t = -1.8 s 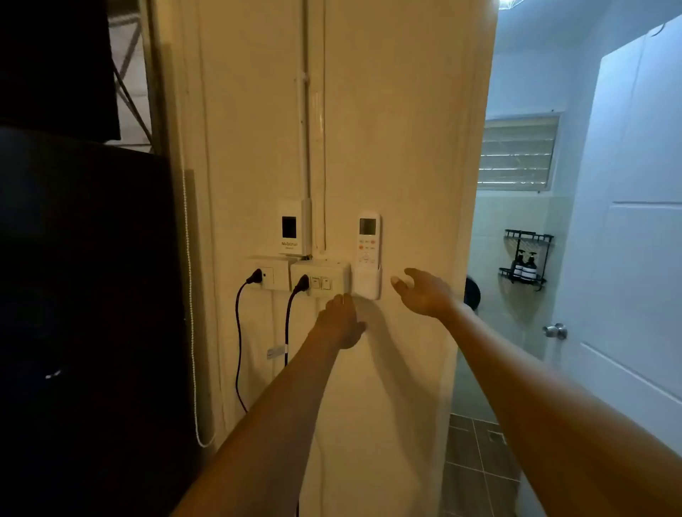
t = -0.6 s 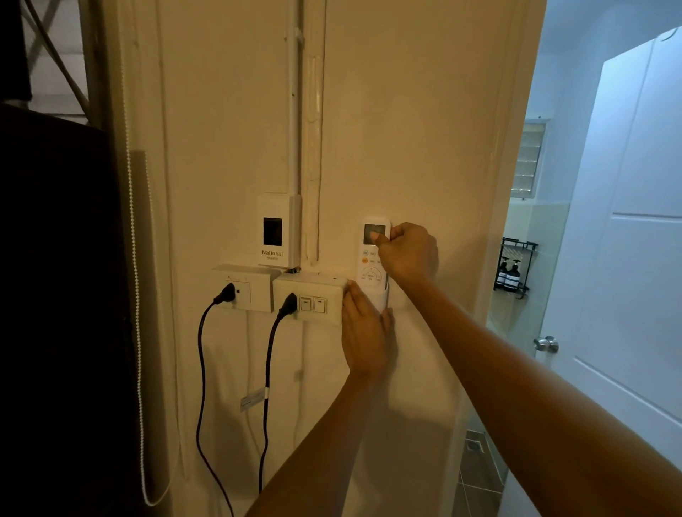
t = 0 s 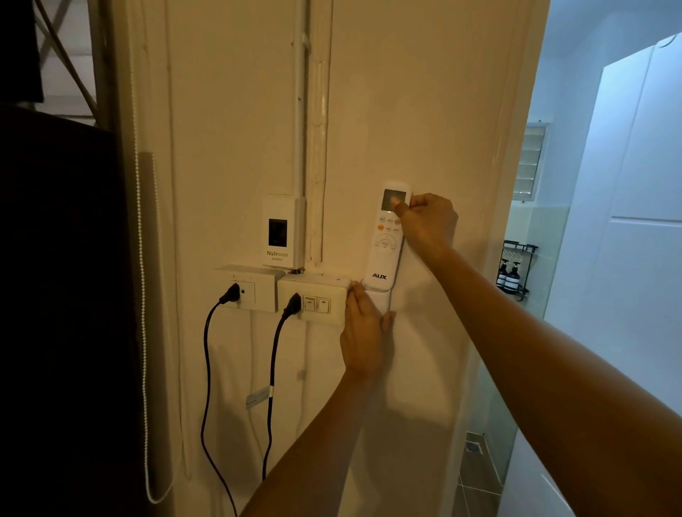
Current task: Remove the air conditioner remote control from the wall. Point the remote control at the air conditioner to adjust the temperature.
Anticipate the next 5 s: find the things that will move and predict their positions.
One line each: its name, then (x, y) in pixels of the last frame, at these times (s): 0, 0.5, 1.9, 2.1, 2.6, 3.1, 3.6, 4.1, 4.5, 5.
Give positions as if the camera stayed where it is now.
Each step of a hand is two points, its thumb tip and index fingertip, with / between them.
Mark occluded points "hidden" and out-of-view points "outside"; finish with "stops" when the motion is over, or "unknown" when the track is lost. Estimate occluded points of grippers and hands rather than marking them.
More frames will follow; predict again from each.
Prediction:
white AUX remote control: (388, 237) (404, 267) hidden hidden hidden hidden hidden hidden hidden hidden
left hand: (393, 309)/(356, 283) (371, 289)/(374, 287) unknown
right hand: (393, 198)/(403, 213) (403, 223)/(412, 230) outside unknown

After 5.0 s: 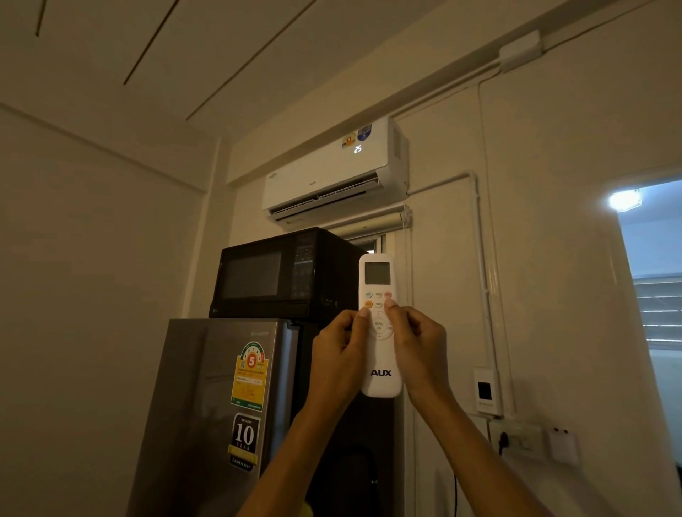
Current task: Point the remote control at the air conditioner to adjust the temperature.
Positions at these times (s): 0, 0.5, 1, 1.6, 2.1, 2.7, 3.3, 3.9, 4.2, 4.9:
white AUX remote control: (379, 325) (378, 313) (377, 312) (378, 311) (382, 314) (380, 322) (380, 324) (377, 326) stops
left hand: (364, 313)/(371, 322) (365, 299)/(373, 310) (363, 299)/(372, 309) (363, 298)/(374, 307) (366, 301)/(377, 310) (365, 309)/(374, 316) (365, 312)/(374, 319) (364, 313)/(374, 320) stops
right hand: (387, 304)/(382, 310) (386, 291)/(382, 298) (387, 290)/(381, 295) (387, 288)/(383, 295) (392, 292)/(386, 299) (391, 307)/(387, 309) (389, 309)/(386, 313) (388, 310)/(386, 313) stops

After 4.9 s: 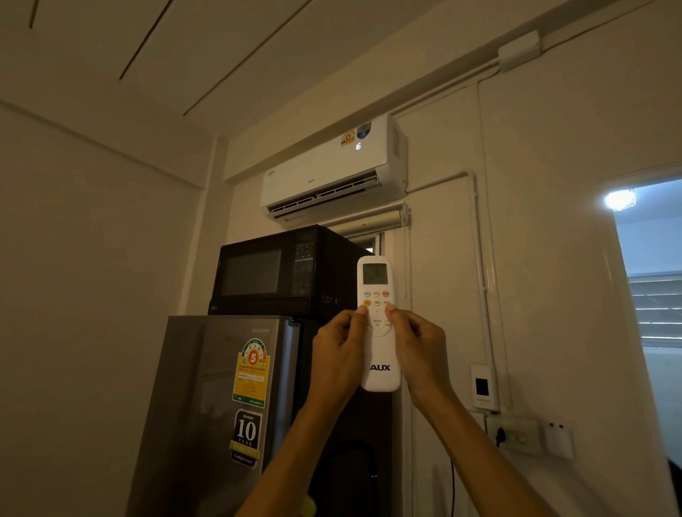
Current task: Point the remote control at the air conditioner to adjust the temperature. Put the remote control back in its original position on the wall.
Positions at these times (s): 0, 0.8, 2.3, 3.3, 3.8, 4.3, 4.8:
white AUX remote control: (378, 323) (387, 365) (554, 438) (577, 407) (560, 391) (554, 398) (554, 411)
left hand: (364, 311)/(373, 318) (374, 354)/(382, 360) (541, 430)/(547, 434) (574, 445)/(545, 426) stops
right hand: (387, 307)/(385, 310) (398, 349)/(392, 351) (560, 429)/(550, 428) (580, 402)/(579, 405) (565, 390)/(567, 392) (558, 395)/(560, 397) (558, 406)/(562, 412)

